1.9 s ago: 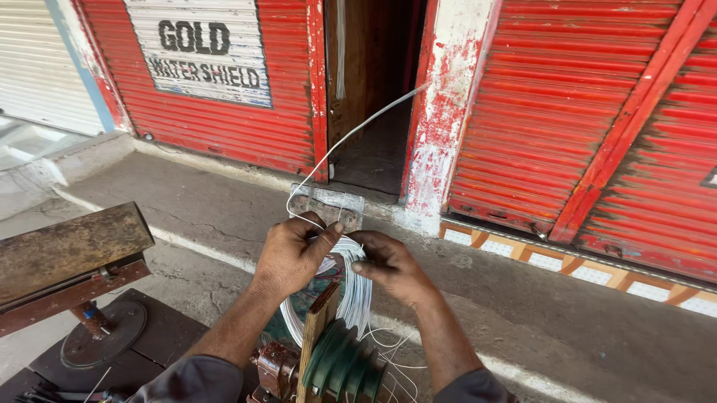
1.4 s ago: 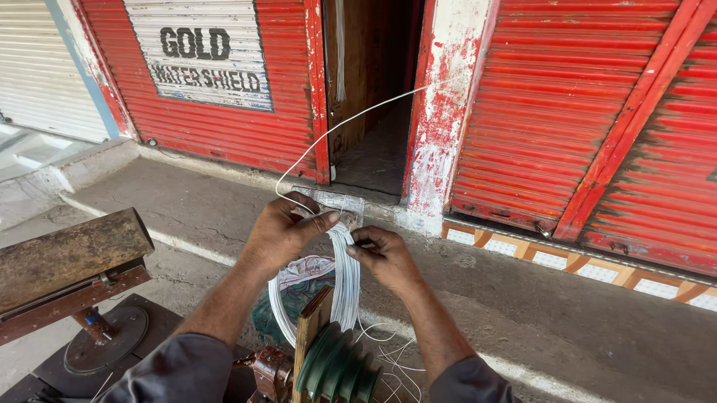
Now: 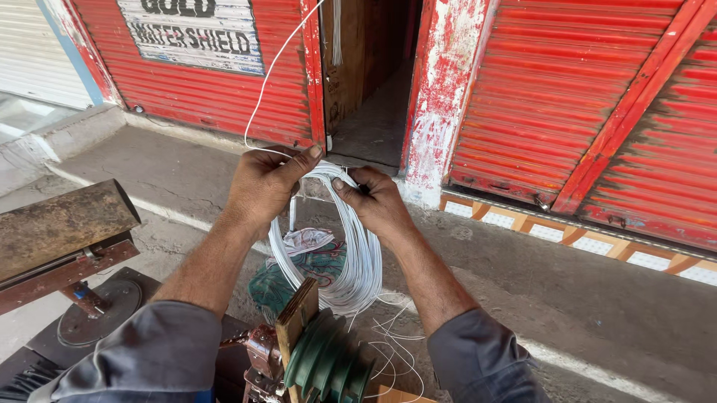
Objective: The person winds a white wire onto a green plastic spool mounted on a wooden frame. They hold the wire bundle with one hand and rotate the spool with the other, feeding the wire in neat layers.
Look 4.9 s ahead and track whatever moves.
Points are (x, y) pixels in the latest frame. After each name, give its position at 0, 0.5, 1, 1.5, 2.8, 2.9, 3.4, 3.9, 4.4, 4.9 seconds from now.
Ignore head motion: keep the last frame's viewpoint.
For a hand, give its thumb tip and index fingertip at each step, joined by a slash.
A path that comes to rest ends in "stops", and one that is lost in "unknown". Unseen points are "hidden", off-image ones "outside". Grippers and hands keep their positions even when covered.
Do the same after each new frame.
coiled bundle of white wire: (345, 235) (353, 244) (370, 256) (370, 259) (297, 261) (298, 271) (310, 269) (326, 284) (340, 290) (351, 291)
left hand: (315, 152)/(310, 173) (334, 167)/(338, 176) (337, 204)/(346, 181) (348, 190)/(350, 174) (308, 279)/(315, 244) (315, 293)/(309, 254) (319, 285)/(315, 258) (327, 297)/(315, 262) (338, 281)/(328, 276) (332, 283)/(320, 279)
right hand: (335, 186)/(337, 181) (371, 190)/(380, 182) (404, 192)/(396, 182) (366, 217)/(364, 186) (308, 263)/(311, 248) (306, 277)/(311, 259) (336, 301)/(324, 242) (338, 286)/(325, 268) (350, 312)/(357, 290) (344, 345)/(343, 338)

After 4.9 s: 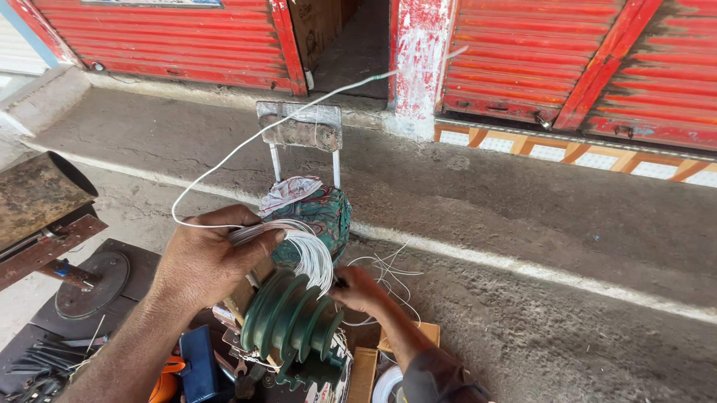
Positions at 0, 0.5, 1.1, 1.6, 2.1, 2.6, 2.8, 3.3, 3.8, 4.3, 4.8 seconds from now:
coiled bundle of white wire: (305, 246) (298, 238) (281, 236) (287, 235) (298, 244) (305, 241) (306, 240) (301, 228) (303, 243) stops
left hand: (279, 241)/(269, 238) (284, 234)/(274, 229) (293, 243)/(272, 224) (295, 239)/(272, 228) (299, 225)/(277, 226) (315, 214)/(289, 211) (324, 210)/(294, 209) (315, 220)/(293, 218) stops
right hand: (327, 292)/(326, 284) (325, 254)/(323, 250) (314, 250)/(304, 262) (310, 271)/(310, 274) (337, 331)/(335, 326) outside outside (343, 253)/(357, 252) (341, 349)/(340, 354) (285, 371)/(304, 384) (358, 292)/(357, 288)

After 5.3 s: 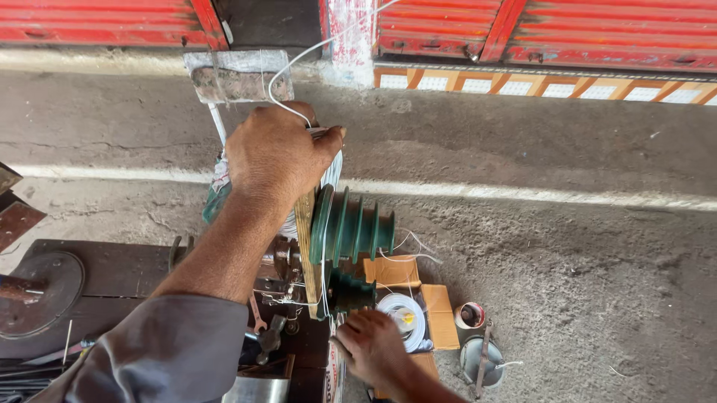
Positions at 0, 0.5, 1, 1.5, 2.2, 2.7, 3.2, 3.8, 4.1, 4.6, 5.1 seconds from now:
coiled bundle of white wire: (330, 166) (329, 162) (329, 164) (330, 164) (332, 164) (332, 162) (333, 157) (332, 164) (331, 164) (320, 149) (320, 149)
left hand: (344, 133)/(310, 137) (342, 135)/(309, 137) (342, 136)/(309, 145) (343, 134)/(310, 136) (346, 134)/(311, 136) (347, 131)/(315, 132) (347, 133)/(316, 135) (345, 135)/(314, 143) (341, 137)/(312, 145) (340, 145)/(314, 154) (343, 146)/(316, 156)
right hand: (330, 339)/(344, 343) (356, 170)/(366, 172) (337, 326)/(343, 328) (343, 238)/(371, 232) (348, 324)/(347, 319) (346, 326)/(355, 325) (363, 185)/(374, 195) (378, 231)/(387, 203) (390, 225)/(398, 182) (394, 216)/(395, 167) (454, 236)/(413, 184)

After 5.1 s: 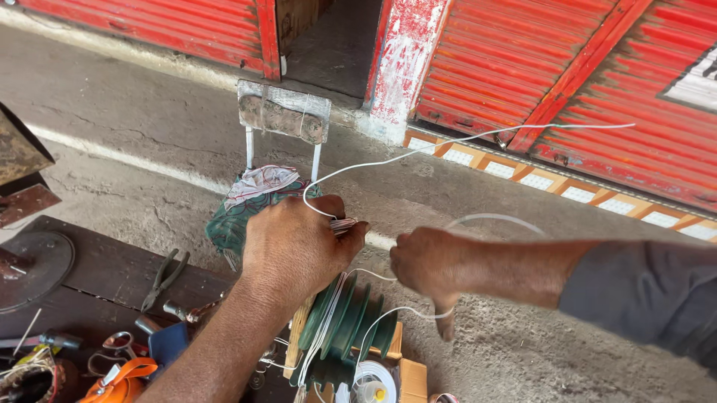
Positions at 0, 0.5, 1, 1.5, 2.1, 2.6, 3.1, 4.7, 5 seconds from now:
coiled bundle of white wire: (342, 227) (335, 230) (338, 239) (341, 244) (346, 242) (350, 242) (352, 240) hidden (343, 244)
left hand: (365, 231)/(336, 232) (357, 234)/(333, 231) (353, 234)/(328, 233) (351, 227)/(322, 220) (367, 217)/(332, 208) (375, 210)/(342, 194) (375, 208)/(348, 185) unknown
right hand: (451, 343)/(422, 271) (382, 316)/(353, 263) (367, 322)/(357, 312) (319, 361)/(313, 351) (310, 376)/(316, 364) outside outside outside outside

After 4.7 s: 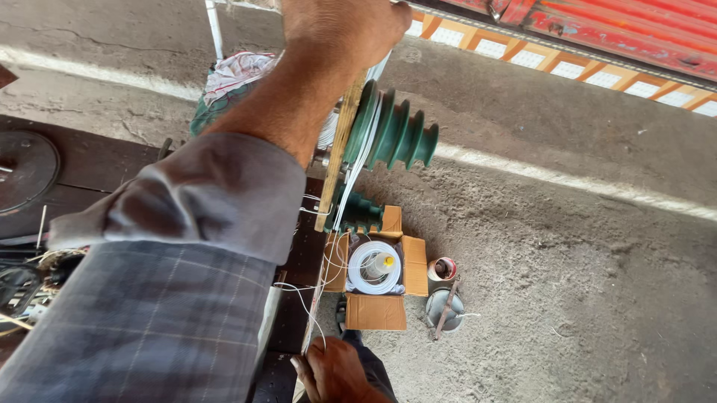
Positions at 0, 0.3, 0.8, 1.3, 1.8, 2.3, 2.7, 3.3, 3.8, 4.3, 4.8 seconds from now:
coiled bundle of white wire: hidden (371, 67) (285, 76) (283, 82) (277, 88) (377, 35) (374, 30) (373, 30) (373, 35) (374, 29) (373, 28)
right hand: (296, 365)/(314, 368) (338, 340)/(352, 337) (315, 339)/(314, 332) (376, 180)/(398, 187) (413, 66)/(438, 70) (372, 149)/(374, 148) (378, 191)/(380, 187) (331, 207)/(340, 198) (328, 231)/(335, 223) (340, 204)/(346, 209) (336, 226)/(340, 225)

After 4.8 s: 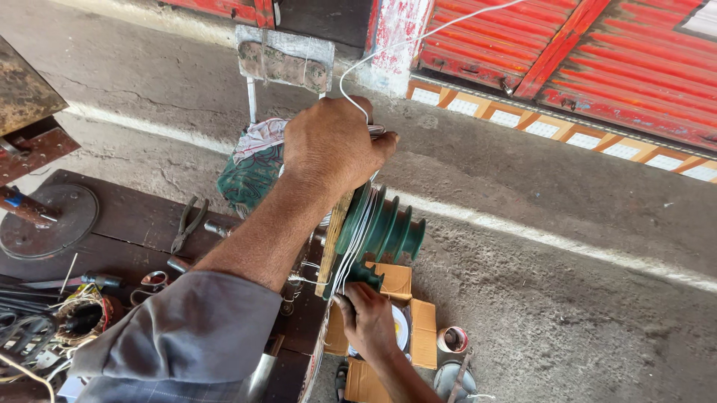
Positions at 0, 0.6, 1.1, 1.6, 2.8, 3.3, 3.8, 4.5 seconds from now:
coiled bundle of white wire: (374, 134) (376, 133) (378, 136) (371, 140) (374, 156) (376, 154) (375, 147) (379, 149)
right hand: (337, 296)/(340, 296) (339, 269)/(342, 275) (370, 189)/(371, 185) (384, 183)/(390, 170) (345, 289)/(345, 298) (350, 286)/(354, 294) (376, 207)/(379, 214) (362, 275)/(380, 281)

